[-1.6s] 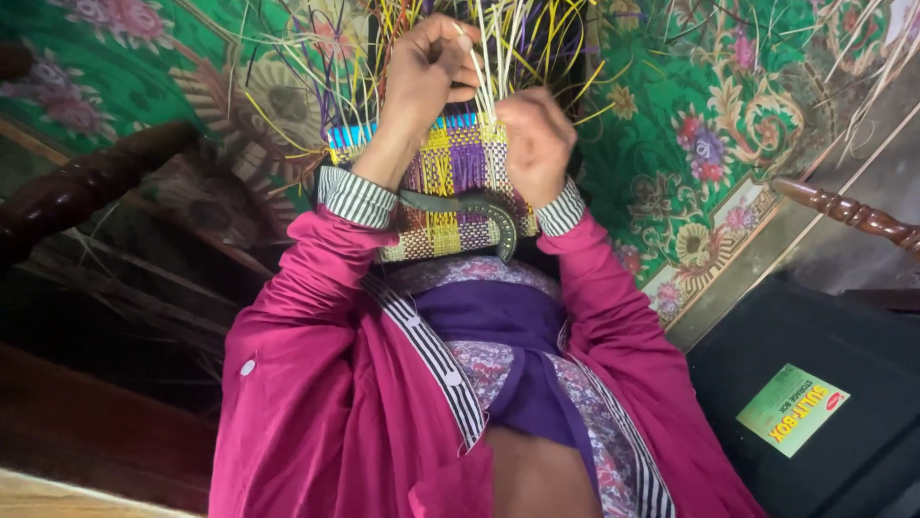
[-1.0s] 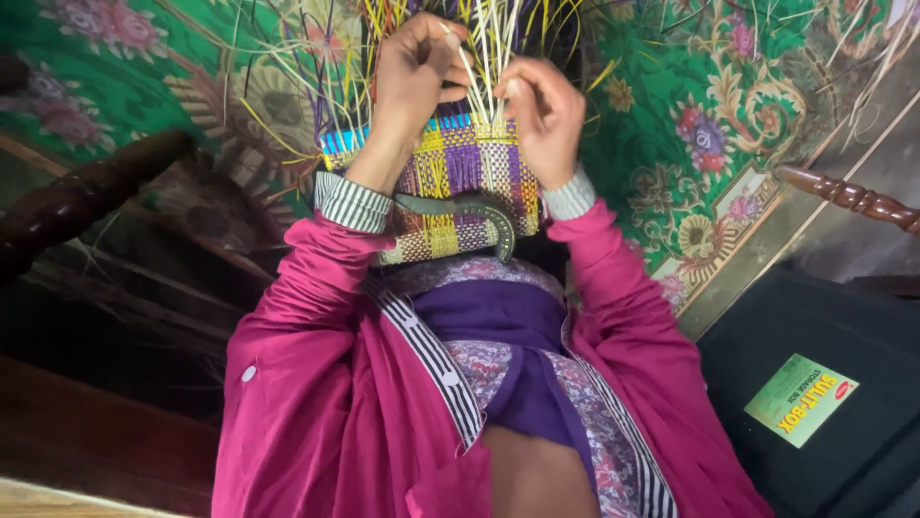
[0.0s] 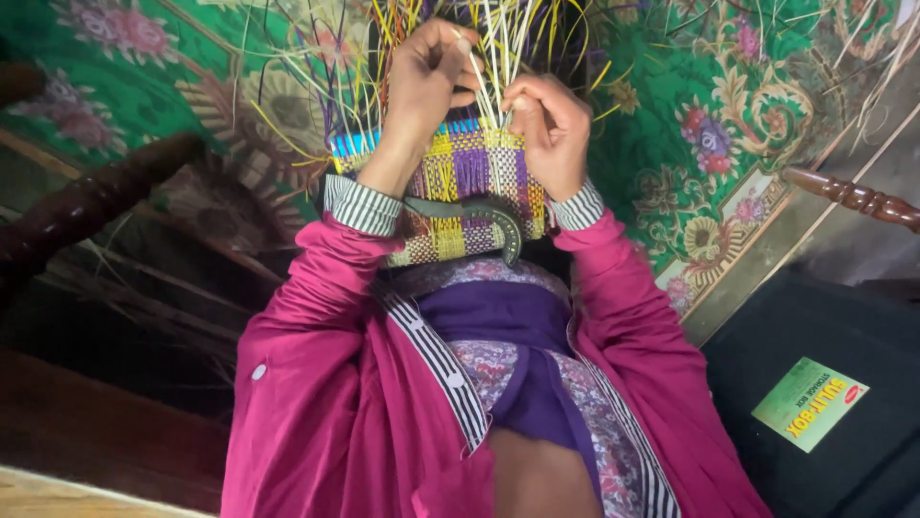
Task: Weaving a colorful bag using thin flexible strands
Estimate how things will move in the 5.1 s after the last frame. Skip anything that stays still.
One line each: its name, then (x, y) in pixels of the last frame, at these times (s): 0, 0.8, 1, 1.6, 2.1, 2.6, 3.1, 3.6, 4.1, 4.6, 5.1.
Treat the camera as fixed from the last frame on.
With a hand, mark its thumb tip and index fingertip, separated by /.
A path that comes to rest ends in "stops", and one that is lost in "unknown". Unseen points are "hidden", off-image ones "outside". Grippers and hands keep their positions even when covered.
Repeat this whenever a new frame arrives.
left hand: (466, 43)/(473, 40) (467, 47)/(474, 43) (469, 44)/(475, 46) (469, 45)/(477, 44) (463, 43)/(473, 40) (465, 45)/(473, 42) (466, 51)/(475, 47) (475, 56)/(482, 50) (495, 98)/(505, 80) (490, 108)/(496, 91) (493, 76)/(499, 64)
right hand: (516, 98)/(507, 93) (503, 82)/(493, 77) (498, 83)/(486, 74) (505, 84)/(492, 79) (513, 92)/(505, 81) (507, 96)/(496, 89) (500, 100)/(491, 83) (498, 134)/(497, 94) (509, 123)/(502, 113) stops

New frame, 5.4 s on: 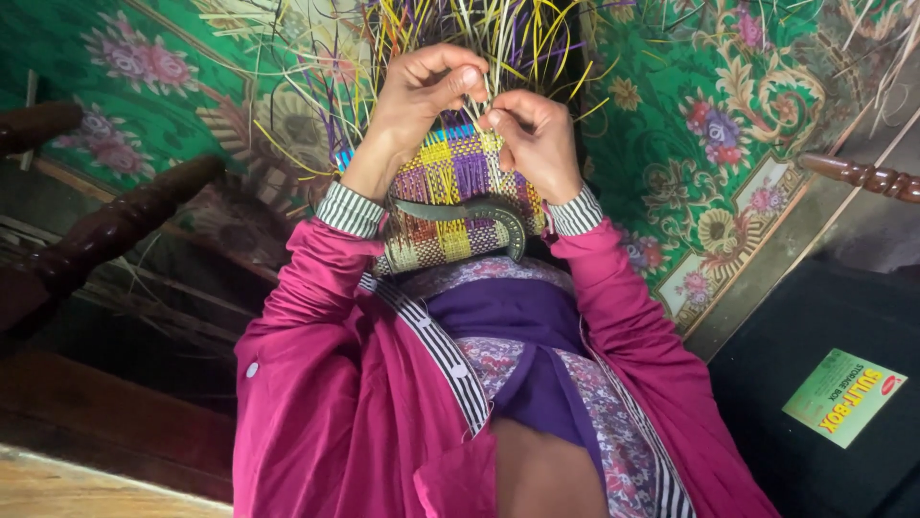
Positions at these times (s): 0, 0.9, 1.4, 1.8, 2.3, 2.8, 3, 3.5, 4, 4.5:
left hand: (476, 77)/(482, 68) (458, 65)/(466, 48) (451, 59)/(459, 46) (478, 74)/(483, 67) (481, 99)/(489, 97) (486, 105)/(496, 103) (487, 108)/(499, 103) (485, 111)/(501, 105) (476, 99)/(508, 66) (481, 97)/(504, 83)

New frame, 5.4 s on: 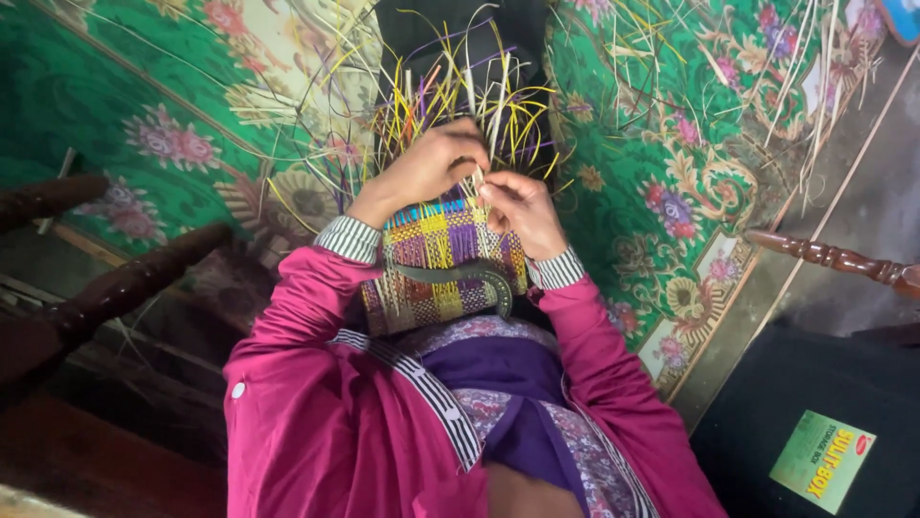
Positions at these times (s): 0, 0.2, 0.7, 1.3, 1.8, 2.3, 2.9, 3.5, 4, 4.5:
left hand: (476, 165)/(486, 169) (481, 171)/(479, 167) (473, 184)/(477, 169) (483, 199)/(476, 188) (483, 205)/(479, 198) (484, 189)/(490, 192) (479, 195)/(475, 190) (475, 202)/(470, 195) (470, 208)/(474, 194) (457, 187)/(471, 185)
right hand: (481, 189)/(479, 184) (480, 191)/(480, 191) (478, 203)/(481, 189) (492, 253)/(496, 248) (486, 263)/(491, 257) (493, 277)/(494, 257) (491, 266)/(498, 251) (496, 281)/(499, 282) (489, 245)/(487, 234) (504, 246)/(498, 242)

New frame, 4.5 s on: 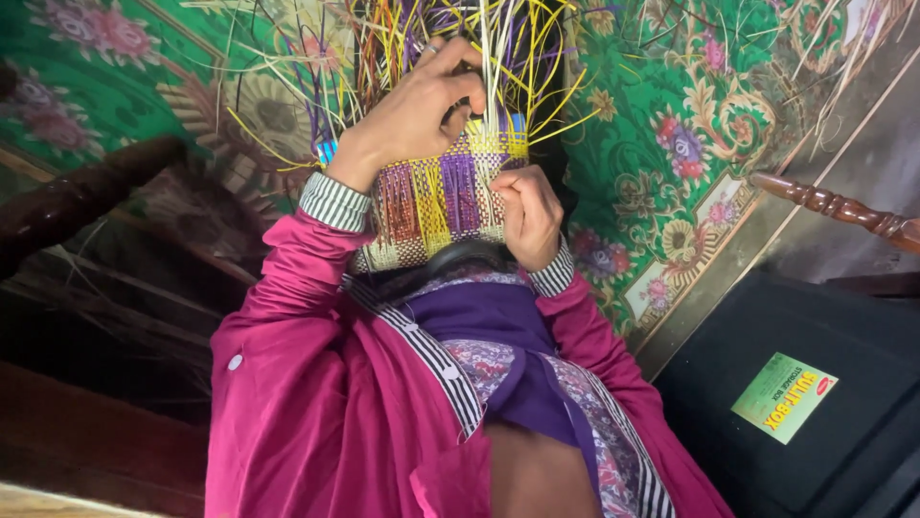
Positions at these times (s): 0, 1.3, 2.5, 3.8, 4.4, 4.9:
left hand: (451, 112)/(469, 110) (494, 163)/(469, 108) (470, 110)/(464, 105) (506, 121)/(518, 105) (517, 126)/(515, 124) (520, 134)/(522, 126)
right hand: (503, 188)/(498, 183) (517, 213)/(516, 208) (516, 200)/(510, 199) (523, 128)/(525, 117) (529, 137)/(538, 126) (538, 131)/(540, 129)

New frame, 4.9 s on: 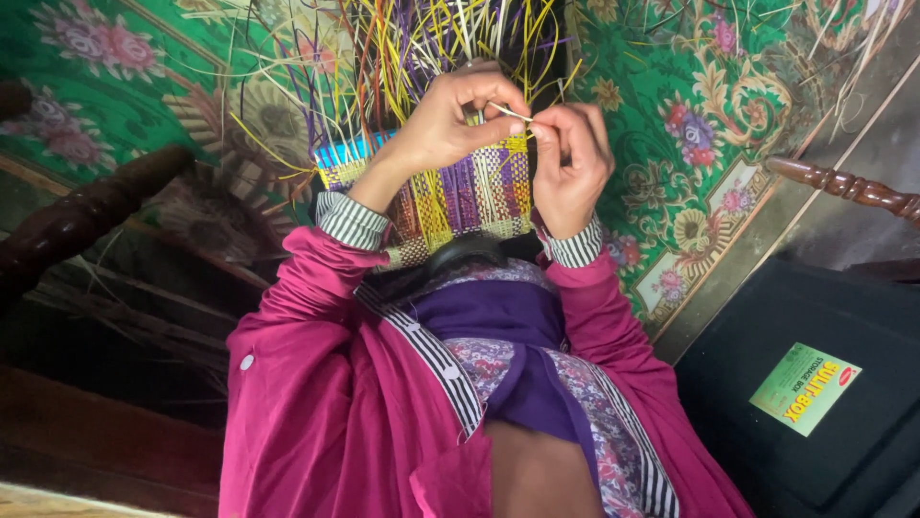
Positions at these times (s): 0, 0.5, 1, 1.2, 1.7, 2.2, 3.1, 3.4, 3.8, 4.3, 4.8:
left hand: (518, 127)/(519, 119) (526, 124)/(518, 119) (522, 118)/(521, 113) (528, 115)/(522, 113) (518, 104)/(526, 100) (485, 59)/(486, 67) (465, 48)/(476, 36) (458, 46)/(471, 38) (457, 43)/(466, 42) (459, 45)/(470, 42) (457, 37)/(469, 43)
right hand: (536, 124)/(538, 121) (536, 127)/(531, 117) (532, 122)/(530, 114) (529, 121)/(527, 114) (530, 116)/(522, 111) (529, 169)/(547, 115) (515, 112)/(507, 108) (507, 115)/(501, 113) (511, 111)/(501, 110) (500, 100)/(496, 92) (499, 109)/(494, 81)

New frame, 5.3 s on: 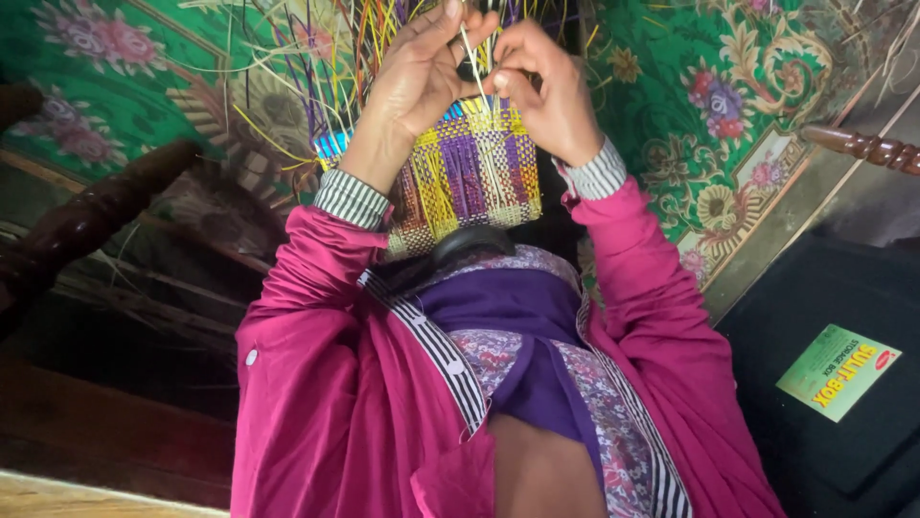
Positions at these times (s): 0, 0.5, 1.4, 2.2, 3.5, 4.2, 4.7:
left hand: (451, 7)/(465, 13) (448, 10)/(462, 12) (449, 11)/(462, 20) (459, 19)/(471, 13) (482, 49)/(485, 47) (477, 44)/(486, 44) (470, 35)/(472, 43)
right hand: (503, 81)/(501, 60) (507, 80)/(507, 73) (516, 106)/(518, 104) (498, 62)/(484, 65) (506, 94)/(507, 64) (508, 99)/(510, 82) (512, 100)/(516, 85)

